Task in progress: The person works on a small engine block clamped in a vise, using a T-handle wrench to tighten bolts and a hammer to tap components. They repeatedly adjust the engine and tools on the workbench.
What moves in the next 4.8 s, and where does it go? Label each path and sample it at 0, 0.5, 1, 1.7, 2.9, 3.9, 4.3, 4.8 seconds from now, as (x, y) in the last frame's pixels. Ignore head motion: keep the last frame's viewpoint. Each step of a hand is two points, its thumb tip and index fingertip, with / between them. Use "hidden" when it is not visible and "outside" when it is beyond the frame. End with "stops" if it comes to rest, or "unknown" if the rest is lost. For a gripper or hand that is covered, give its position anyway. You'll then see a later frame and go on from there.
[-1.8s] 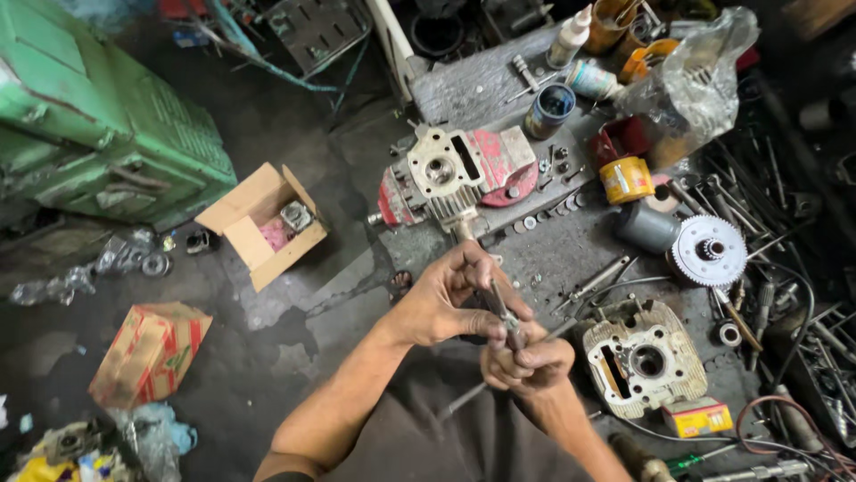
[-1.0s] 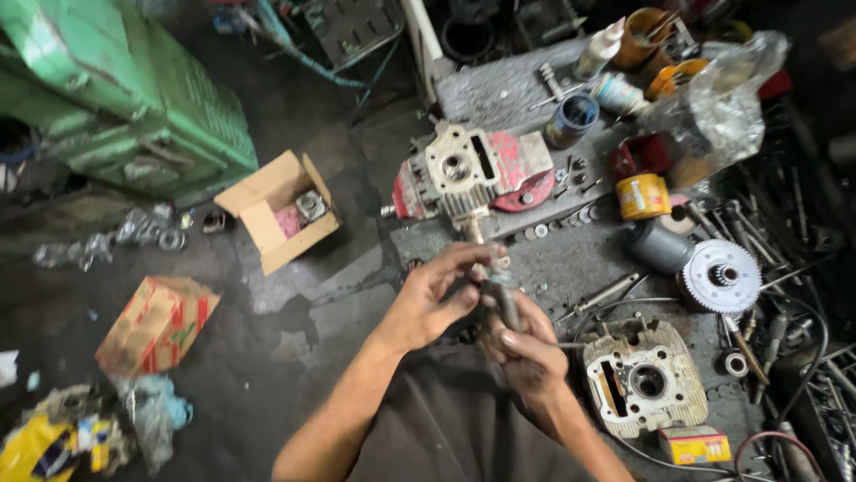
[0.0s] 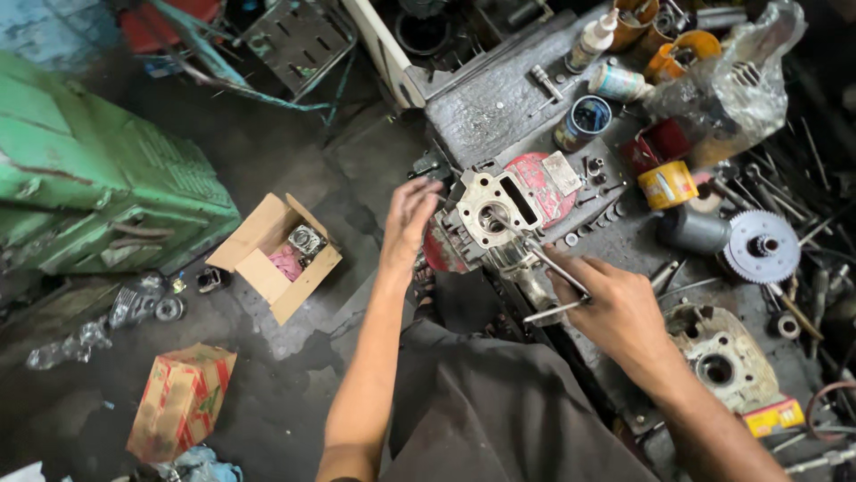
steel T-handle tool: (562, 276) (514, 232) (491, 231) (509, 219) (534, 260) (547, 277) (537, 268) (505, 238)
left hand: (431, 196)/(428, 179) (467, 214)/(470, 192) (465, 207)/(465, 184) (458, 200)/(441, 176) (637, 245)/(610, 246) (619, 216)/(632, 134) (553, 242)/(511, 236) (464, 295)/(442, 232)
right hand: (554, 280)/(542, 249) (551, 273)/(509, 236) (520, 265)/(491, 234) (633, 206)/(659, 170) (541, 263)/(526, 253) (552, 271)/(550, 284) (635, 240)/(663, 206) (556, 314)/(551, 259)

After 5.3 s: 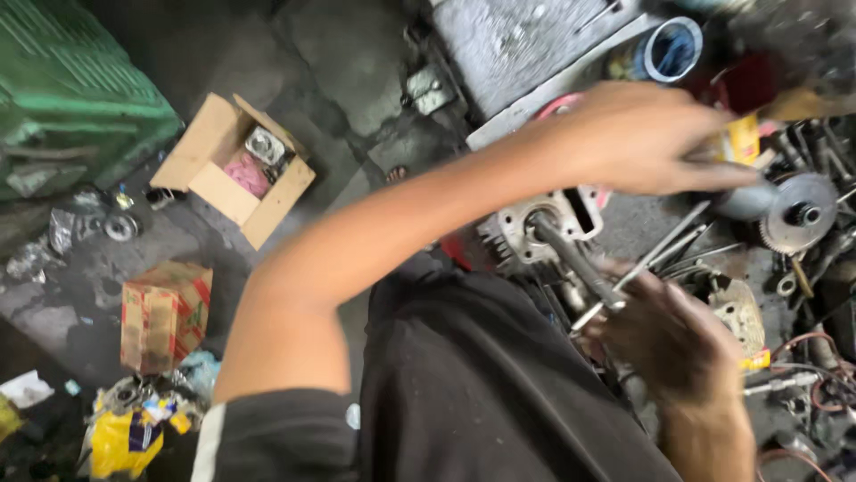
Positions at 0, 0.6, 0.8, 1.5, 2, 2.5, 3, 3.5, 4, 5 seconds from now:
steel T-handle tool: (582, 268) (556, 261) (563, 288) (569, 253) (613, 243) (593, 295) (559, 244) (585, 270) (555, 266) (572, 263)
left hand: (725, 203)/(668, 167) (523, 337)/(517, 281) (611, 296)/(614, 175) (513, 335)/(486, 335) (662, 243)/(684, 181) (625, 285)/(537, 274) (526, 348)/(486, 249) (745, 243)/(726, 197) (514, 340)/(506, 303) (554, 344)/(514, 343)
right hand: (673, 287)/(608, 282) (579, 284)/(589, 238) (563, 321)/(583, 274) (604, 308)/(604, 260) (573, 294)/(579, 266) (729, 280)/(763, 234) (600, 310)/(599, 246) (657, 284)/(613, 260) (586, 285)/(577, 223) (610, 325)/(594, 251)

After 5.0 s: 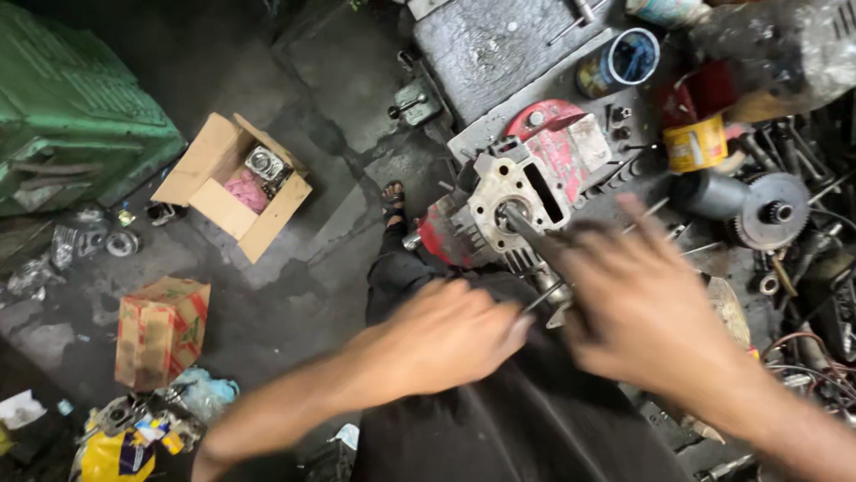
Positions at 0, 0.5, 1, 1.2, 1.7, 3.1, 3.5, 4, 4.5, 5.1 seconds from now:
steel T-handle tool: (538, 244) (524, 235) (535, 267) (735, 406) (636, 260) (635, 282) stops
small engine valve: hidden hidden hidden hidden hidden (627, 222) (631, 219) (647, 216) (636, 201) (646, 214)
left hand: (526, 327)/(490, 329) (584, 253)/(599, 122) (728, 189)/(722, 174) (488, 84)/(487, 57) (383, 282)/(384, 290) (475, 227)/(479, 198) (488, 195)/(472, 120) (496, 194)/(475, 109) (494, 243)/(504, 217) (425, 162)/(443, 157)
right hand: (576, 303)/(557, 231) (566, 304)/(574, 275) (647, 310)/(614, 303) (782, 383)/(745, 375) (588, 278)/(591, 261) (648, 224)/(649, 232) (650, 221)/(651, 226) (652, 228)/(659, 229) (642, 214)/(650, 209) (632, 223)/(664, 194)

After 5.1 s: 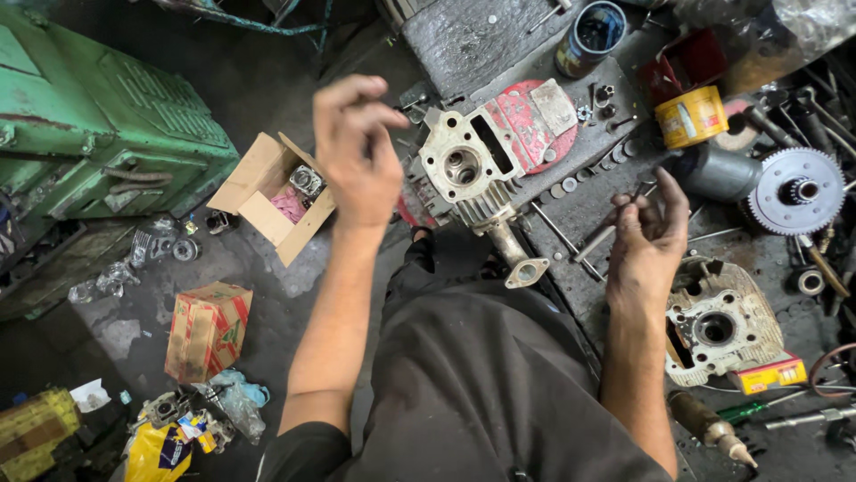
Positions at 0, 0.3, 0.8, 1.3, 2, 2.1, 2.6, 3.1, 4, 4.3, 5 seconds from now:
small engine valve: (642, 194) (612, 189) (486, 160) (540, 150) (482, 160) (475, 161) (471, 171) (466, 164) stops
left hand: (379, 119)/(387, 109) (445, 137)/(422, 95) (374, 133)/(349, 112) (412, 115)/(393, 101) (404, 277)/(394, 269) (402, 267)/(396, 261) (445, 124)/(445, 109) (446, 118)/(453, 110) (445, 116)/(454, 104) (444, 117)/(451, 104) (447, 117)/(440, 96)
right hand: (627, 204)/(660, 172) (606, 200)/(630, 165) (507, 159)/(525, 158) (568, 132)/(597, 136) (485, 159)/(500, 163) (484, 169)/(493, 172) (488, 207)/(482, 177) (465, 202)/(467, 167) (457, 207)/(471, 170) (458, 212)/(464, 166) (451, 194)/(465, 172)

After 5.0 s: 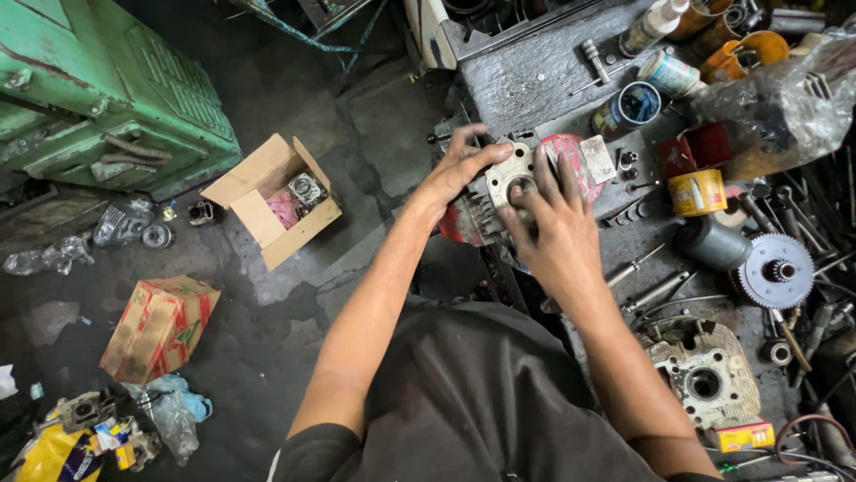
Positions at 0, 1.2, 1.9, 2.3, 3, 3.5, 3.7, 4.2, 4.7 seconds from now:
left hand: (505, 151)/(491, 133) (501, 152)/(486, 128) (496, 152)/(491, 131) (490, 153)/(485, 125) (486, 159)/(481, 134) stops

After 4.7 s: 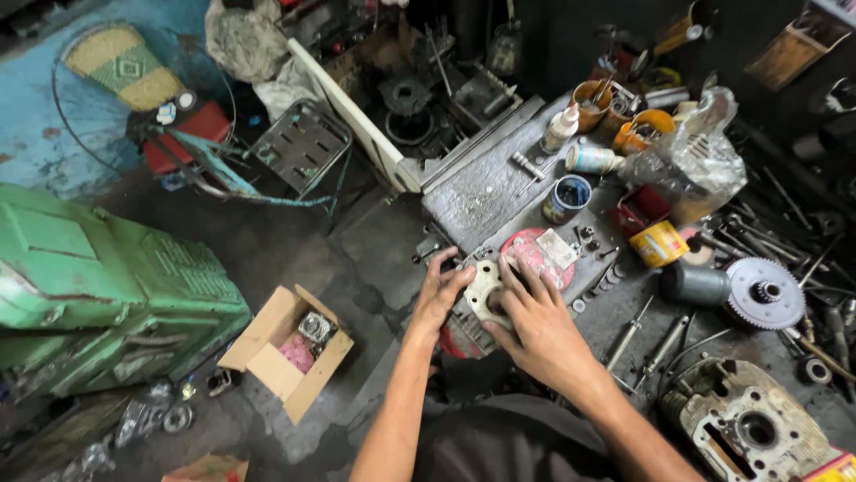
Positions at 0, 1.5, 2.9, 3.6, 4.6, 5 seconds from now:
left hand: (469, 273)/(458, 251) (473, 290)/(482, 277) (462, 271)/(465, 267) (462, 262)/(465, 267) (468, 264)/(465, 251) (466, 263)/(472, 258)

